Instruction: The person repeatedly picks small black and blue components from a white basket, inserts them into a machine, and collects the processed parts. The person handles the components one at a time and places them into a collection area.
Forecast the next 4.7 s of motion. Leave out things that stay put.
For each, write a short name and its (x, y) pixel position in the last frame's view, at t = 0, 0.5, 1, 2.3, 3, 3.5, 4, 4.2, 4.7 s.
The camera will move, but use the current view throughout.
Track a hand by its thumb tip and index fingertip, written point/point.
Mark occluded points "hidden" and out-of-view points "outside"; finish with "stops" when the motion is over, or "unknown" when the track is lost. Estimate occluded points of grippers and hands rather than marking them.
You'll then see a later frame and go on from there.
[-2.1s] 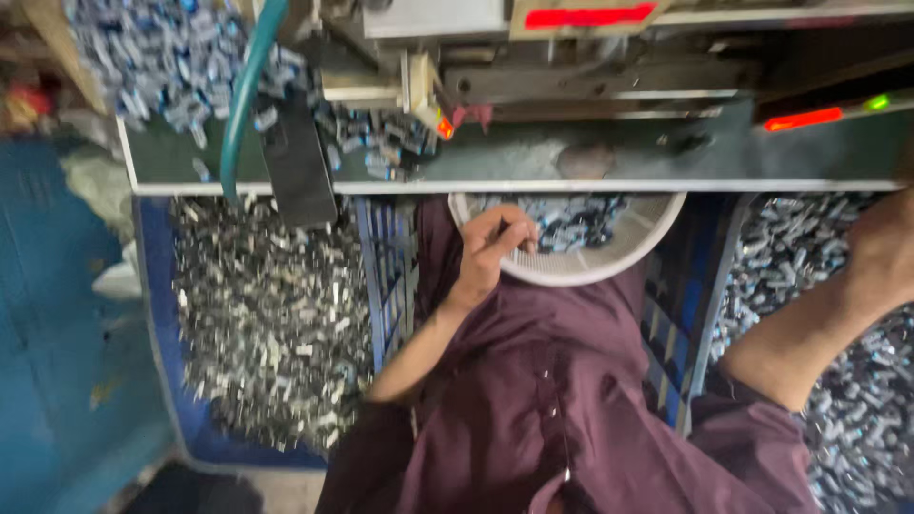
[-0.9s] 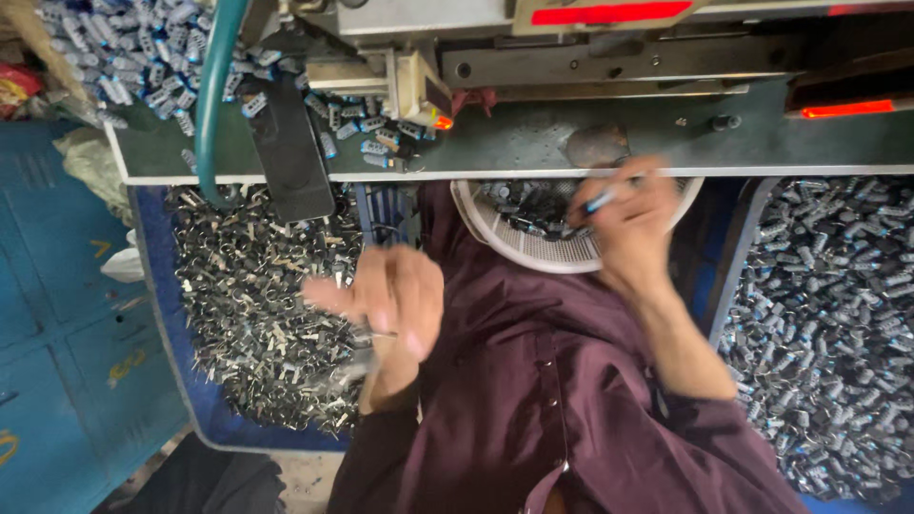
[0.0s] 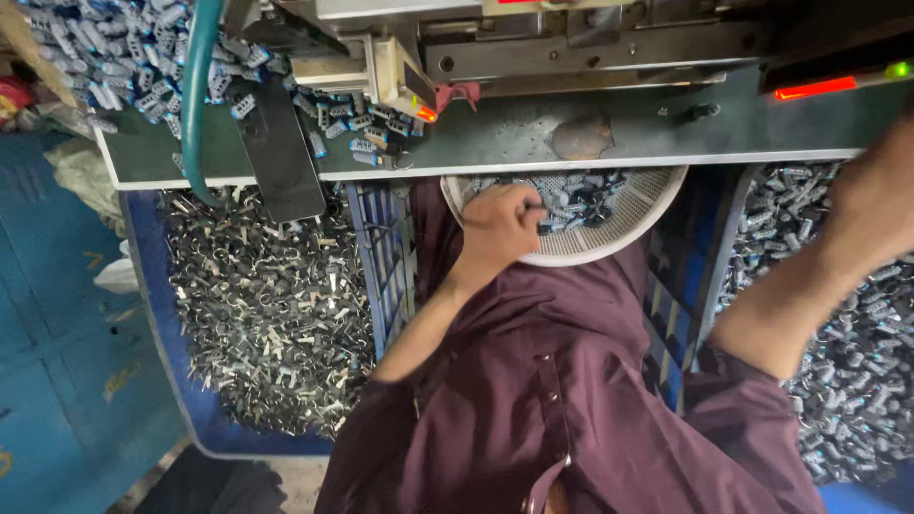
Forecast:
small blue-grey component: (540, 214) (547, 213) (562, 214) (542, 225) hidden hidden hidden hidden hidden
small blue-grey component: hidden hidden hidden hidden hidden hidden hidden (592, 219) (555, 220)
left hand: (542, 213)/(536, 201) (540, 222)/(534, 207) (544, 219)/(539, 205) (519, 233)/(511, 219) (522, 193)/(518, 179) (581, 229)/(568, 174) (595, 224)/(609, 186) (557, 221)/(568, 208) (561, 234)/(555, 186)
right hand: (911, 129)/outside (822, 165)/(842, 150) (578, 213)/(595, 208) (551, 221)/(569, 212) (638, 18)/(617, 22) (907, 88)/outside (815, 201)/(813, 179) (619, 224)/(622, 199) (570, 221)/(569, 206)

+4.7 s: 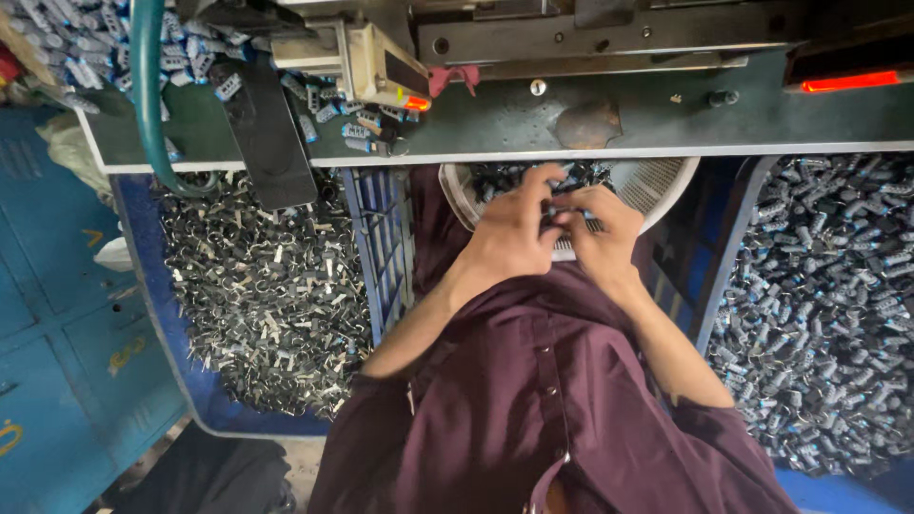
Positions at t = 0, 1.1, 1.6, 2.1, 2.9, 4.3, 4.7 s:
left hand: (559, 226)/(555, 176) (498, 227)/(521, 243) (497, 217)/(505, 226) (505, 214)/(512, 227) (520, 226)/(533, 211) (532, 209)/(531, 201) (535, 215)/(531, 201)
right hand: (569, 212)/(568, 197) outside unknown

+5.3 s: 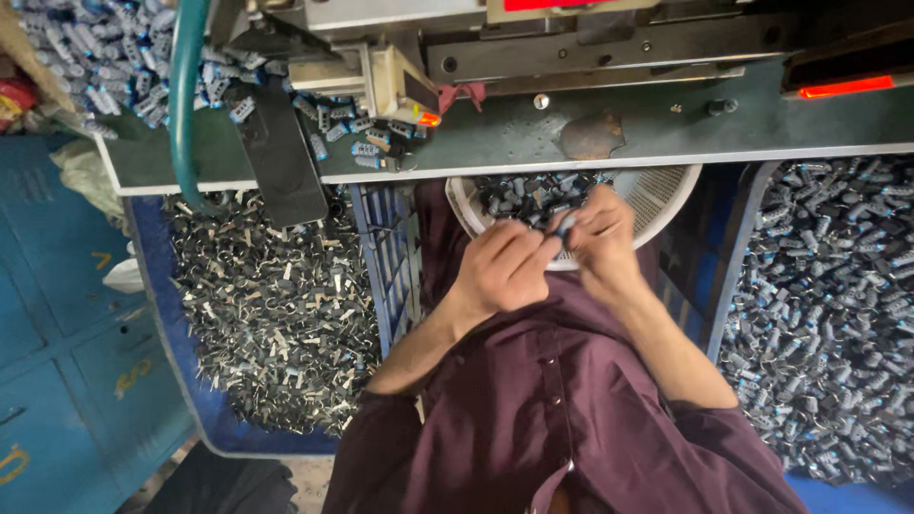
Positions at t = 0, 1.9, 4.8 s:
left hand: (535, 248)/(550, 236) (523, 219)/(538, 210) (544, 223)/(534, 210)
right hand: (564, 233)/(583, 220) (779, 224)/(824, 201) unknown

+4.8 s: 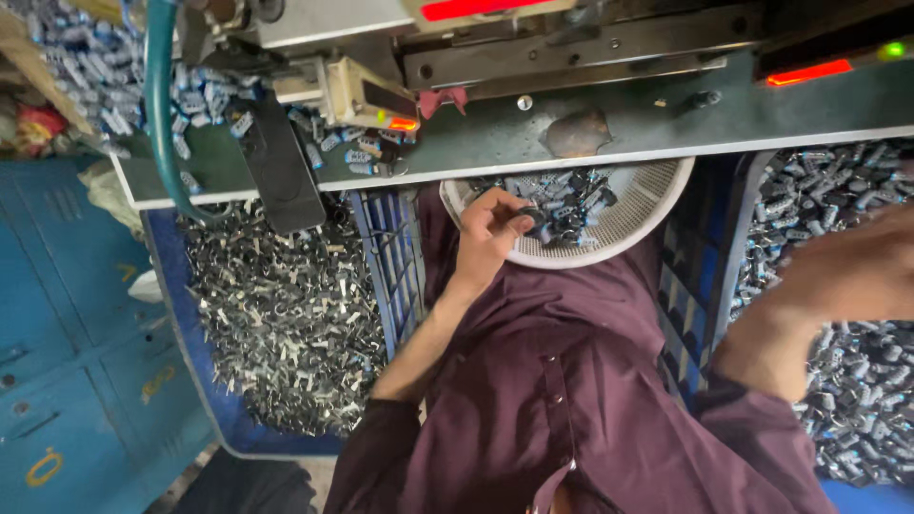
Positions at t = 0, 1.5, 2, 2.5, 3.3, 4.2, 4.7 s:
small blue-grey component: hidden hidden hidden (536, 219) (556, 223) hidden hidden
bunch of black clips with metal tabs: hidden hidden hidden hidden (507, 243) (505, 224) (489, 206)
left hand: (534, 220)/(525, 207) (457, 289)/(439, 306) (554, 205)/(558, 197) (532, 220)/(539, 206) (535, 236)/(529, 229) (493, 224)/(497, 235) (471, 208)/(480, 222)

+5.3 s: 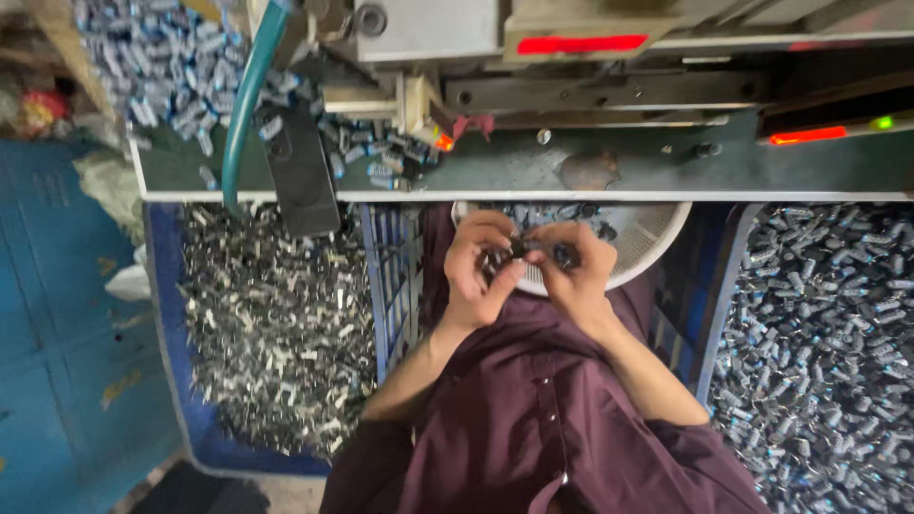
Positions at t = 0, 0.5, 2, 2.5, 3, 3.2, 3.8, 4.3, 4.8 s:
small blue-grey component: (560, 254) (556, 236) hidden hidden hidden hidden hidden hidden hidden
small blue-grey component: hidden hidden hidden hidden hidden (539, 247) (552, 241) (643, 136) hidden
bunch of black clips with metal tabs: (496, 258) (500, 261) (497, 250) (499, 256) (500, 262) (501, 264) (532, 263) hidden hidden
left hand: (520, 255)/(508, 240) (528, 259)/(522, 244) (484, 269)/(496, 263) (483, 261)/(489, 256) (498, 256)/(503, 251) (523, 263)/(516, 249) (526, 265)/(537, 246) (298, 303)/(283, 304) (572, 241)/(568, 226)
right hand: (537, 243)/(547, 232) (564, 229)/(578, 219) (649, 60)/(632, 53) unknown

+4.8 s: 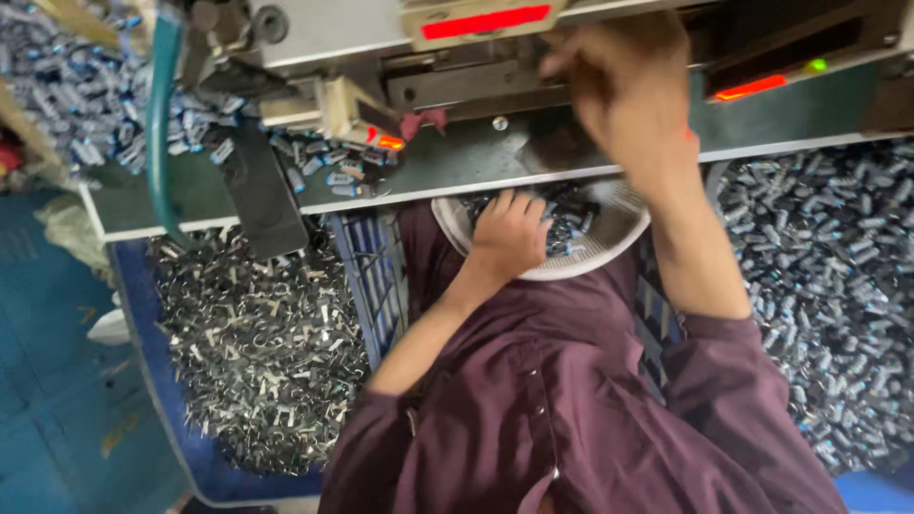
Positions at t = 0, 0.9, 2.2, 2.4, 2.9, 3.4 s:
left hand: (547, 227)/(541, 212) (487, 242)/(485, 243) (501, 251)/(479, 250) (513, 258)/(494, 253) (480, 250)/(467, 242) (496, 251)/(495, 234)
right hand: (579, 65)/(564, 43) (618, 218)/(625, 200) (528, 224)/(539, 217) (526, 232)/(548, 220) (513, 251)/(515, 225) (529, 232)/(533, 218)

